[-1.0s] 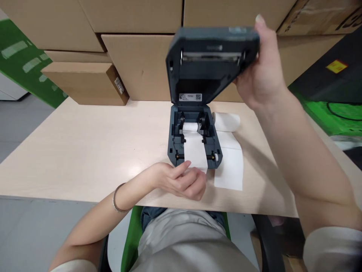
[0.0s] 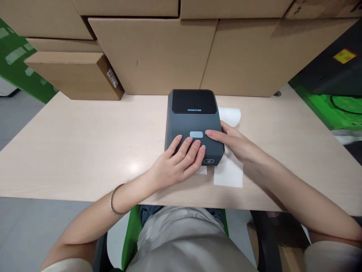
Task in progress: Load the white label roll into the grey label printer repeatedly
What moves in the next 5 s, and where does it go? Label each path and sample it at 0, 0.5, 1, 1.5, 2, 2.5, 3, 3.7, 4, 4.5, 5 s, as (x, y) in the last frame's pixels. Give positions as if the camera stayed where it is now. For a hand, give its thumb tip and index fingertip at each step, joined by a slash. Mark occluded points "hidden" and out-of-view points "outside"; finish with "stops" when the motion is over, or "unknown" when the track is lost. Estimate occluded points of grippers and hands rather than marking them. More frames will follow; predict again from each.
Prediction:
grey label printer: (194, 125) (195, 125) (195, 122) (191, 106) (193, 105) (191, 107) (192, 107) (191, 108) (193, 128) (190, 101) (192, 101)
small white paper roll: hidden hidden hidden (190, 124) (190, 124) (214, 100) (245, 128) (241, 144) stops
large white label roll: (230, 117) (230, 117) (230, 117) (230, 117) (230, 117) (230, 117) (230, 117) (237, 126) (193, 105) (184, 113) (187, 114)
left hand: (194, 159)/(204, 151) (196, 156)/(203, 137) (181, 171)/(171, 118) (181, 124)/(168, 114) (172, 127)/(178, 125) stops
right hand: (202, 130)/(199, 120) (207, 163)/(206, 122) (216, 152)/(216, 133) outside (185, 78)/(186, 76) (213, 109)/(211, 99) (242, 125)/(245, 123) (230, 124)/(220, 106) (196, 121)/(185, 93) (187, 124)/(178, 106) (185, 125)/(177, 107)

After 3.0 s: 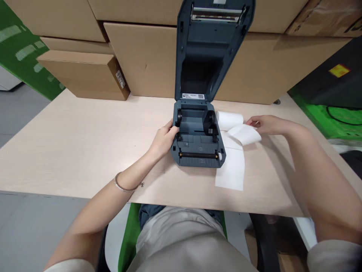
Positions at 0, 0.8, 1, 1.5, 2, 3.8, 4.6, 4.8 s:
grey label printer: (197, 110) (197, 111) (198, 130) (196, 105) (198, 105) (202, 127) (200, 129) (201, 129)
large white label roll: (230, 121) (243, 129) (206, 108) (193, 115) (194, 116) (200, 181) stops
left hand: (177, 128)/(184, 125) (177, 127)/(185, 125) (177, 128)/(183, 127) (177, 128)/(183, 128) (177, 128)/(183, 127) (176, 110)/(188, 122) (182, 125)/(178, 122) (173, 119)/(182, 123)
right hand: (244, 130)/(247, 129) (233, 128)/(224, 111) (202, 124)/(192, 96) (192, 126)/(184, 108) (190, 127)/(182, 110) (212, 126)/(220, 108) (214, 133)/(212, 117) (210, 148)/(209, 123)

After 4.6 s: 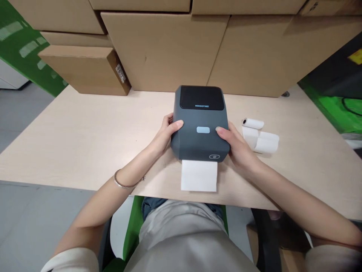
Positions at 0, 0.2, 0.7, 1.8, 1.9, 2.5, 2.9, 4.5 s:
grey label printer: (201, 122) (202, 123) (200, 122) (198, 100) (198, 100) (199, 97) (199, 102) (197, 109)
small white paper roll: (253, 124) (253, 124) (253, 124) (253, 124) (253, 124) (253, 124) hidden (195, 130)
large white label roll: (199, 175) (199, 175) (199, 175) (199, 175) (199, 175) (196, 107) hidden (233, 114)
left hand: (182, 119)/(179, 116) (173, 112)/(183, 117) (171, 112)/(182, 113) (176, 123)/(182, 119) (176, 122)/(182, 119) (177, 121)/(181, 115) (178, 123)/(184, 117) (174, 134)/(180, 123)
right hand: (215, 126)/(214, 111) (211, 142)/(210, 116) (202, 156)/(201, 132) outside (218, 10)/outside (199, 121)/(195, 101) unknown

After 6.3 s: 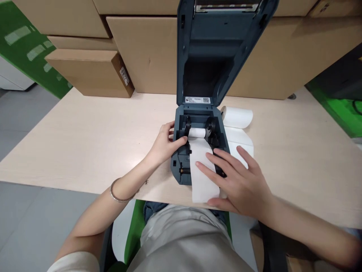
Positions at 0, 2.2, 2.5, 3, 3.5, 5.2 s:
grey label printer: (199, 116) hidden (205, 138) (202, 140) (202, 141) (200, 117)
small white paper roll: (197, 134) (197, 134) (203, 195) stops
left hand: (185, 137)/(180, 124) (178, 183)/(191, 203) (186, 182)/(200, 206) (185, 174)/(196, 170) (192, 177)/(212, 164) (176, 99)/(160, 85)

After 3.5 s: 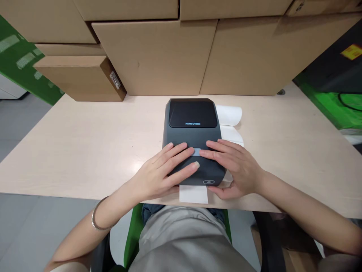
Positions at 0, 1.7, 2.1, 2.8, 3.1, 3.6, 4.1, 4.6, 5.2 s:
grey label printer: (193, 141) (190, 117) (192, 119) (191, 114) (191, 112) (191, 115) (191, 116) (191, 116) (190, 113)
small white paper roll: (193, 194) (193, 194) (193, 194) (189, 133) (187, 135) (270, 106) (251, 126) stops
large white label roll: (229, 116) (229, 116) (229, 116) (229, 116) (229, 116) (229, 116) (229, 116) (232, 112) (183, 122)
left hand: (183, 177)/(199, 163) (164, 101)/(149, 88) (183, 138)/(174, 111) (172, 140)/(176, 114) (171, 140)/(177, 117) (171, 139)/(178, 114) (170, 138)/(176, 116) stops
right hand: (207, 183)/(209, 153) (264, 169)/(242, 167) (203, 98)/(201, 102) (188, 115)/(188, 119) (186, 135)/(186, 134) (261, 113)/(261, 104) (241, 120)/(240, 106) (236, 123)/(225, 107) (193, 135)/(184, 122)

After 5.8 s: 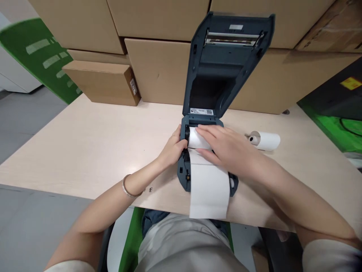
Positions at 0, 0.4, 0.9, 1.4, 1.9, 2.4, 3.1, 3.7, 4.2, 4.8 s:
grey label printer: (205, 124) (205, 124) (206, 124) (207, 124) (210, 149) (209, 150) (212, 150) (209, 151) (214, 147) (209, 123)
large white label roll: (201, 138) (203, 139) (208, 211) stops
left hand: (186, 145)/(192, 126) (186, 145)/(191, 126) (191, 127)/(199, 120) (167, 118)/(180, 122) (191, 131)/(175, 121) (197, 146)/(179, 120) (194, 189)/(202, 157) (193, 206)/(213, 185) (206, 200)/(232, 188) outside/(218, 34)
right hand: (197, 149)/(193, 131) (186, 204)/(186, 164) (252, 104)/(244, 97) (308, 38)/(245, 53) (224, 154)/(226, 130) (224, 157)/(215, 143) (223, 186)/(219, 167) (223, 191)/(213, 163) unknown

